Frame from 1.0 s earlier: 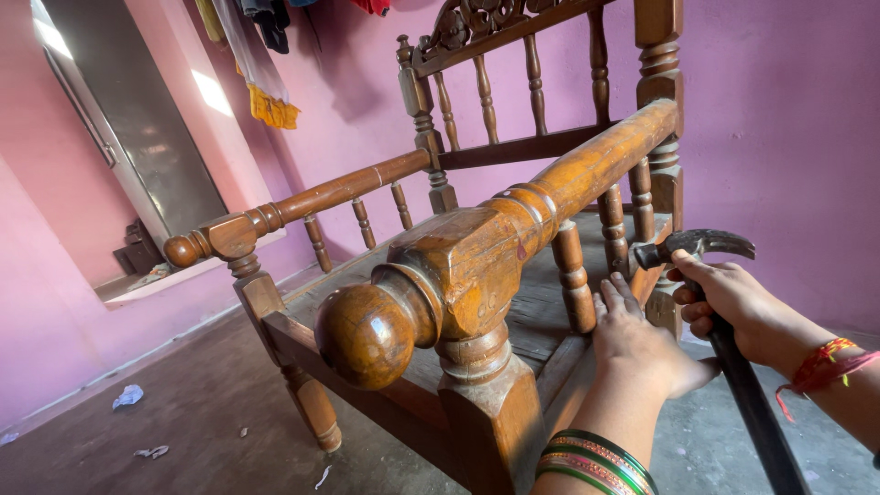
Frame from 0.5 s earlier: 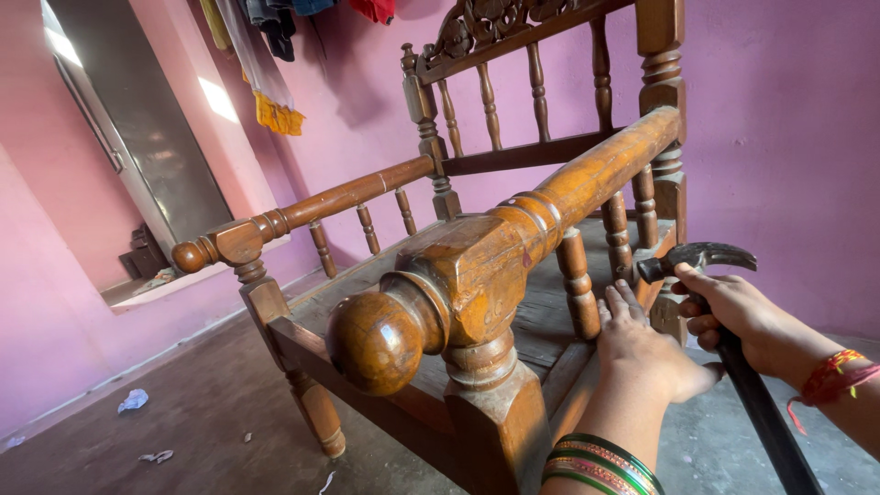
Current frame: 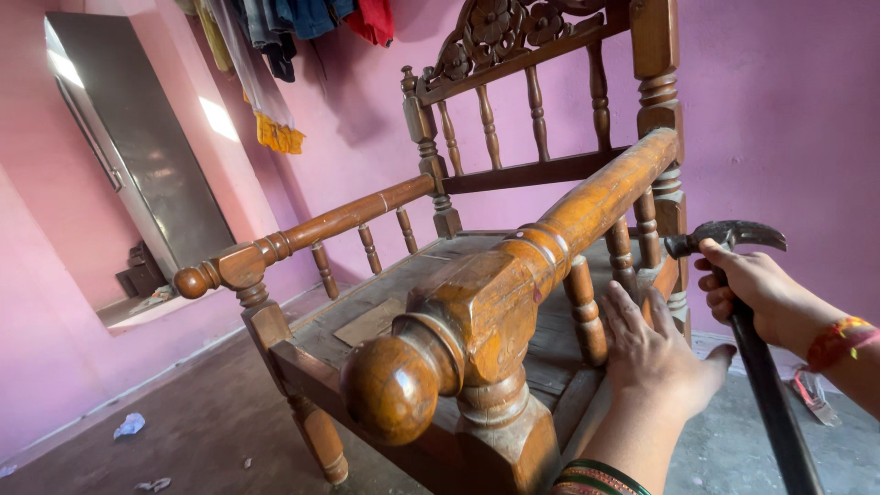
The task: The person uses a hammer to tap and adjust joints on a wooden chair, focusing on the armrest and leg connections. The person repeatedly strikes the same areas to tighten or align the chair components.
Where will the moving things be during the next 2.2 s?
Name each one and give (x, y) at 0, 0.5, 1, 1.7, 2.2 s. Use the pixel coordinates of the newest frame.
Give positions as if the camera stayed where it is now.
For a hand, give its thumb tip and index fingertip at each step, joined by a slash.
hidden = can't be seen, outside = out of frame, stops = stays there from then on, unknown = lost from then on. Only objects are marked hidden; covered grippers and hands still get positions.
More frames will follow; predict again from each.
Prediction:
black claw hammer: (751, 344) (705, 328) (705, 335) (712, 344) (721, 350)
left hand: (730, 348)/(641, 282) (688, 302)/(615, 254) (698, 312)/(617, 266) (683, 336)/(620, 267) (682, 341)/(621, 267)
right hand: (708, 241)/(703, 267) (685, 228)/(683, 251) (699, 236)/(696, 257) (692, 243)/(690, 266) (690, 250)/(686, 275)

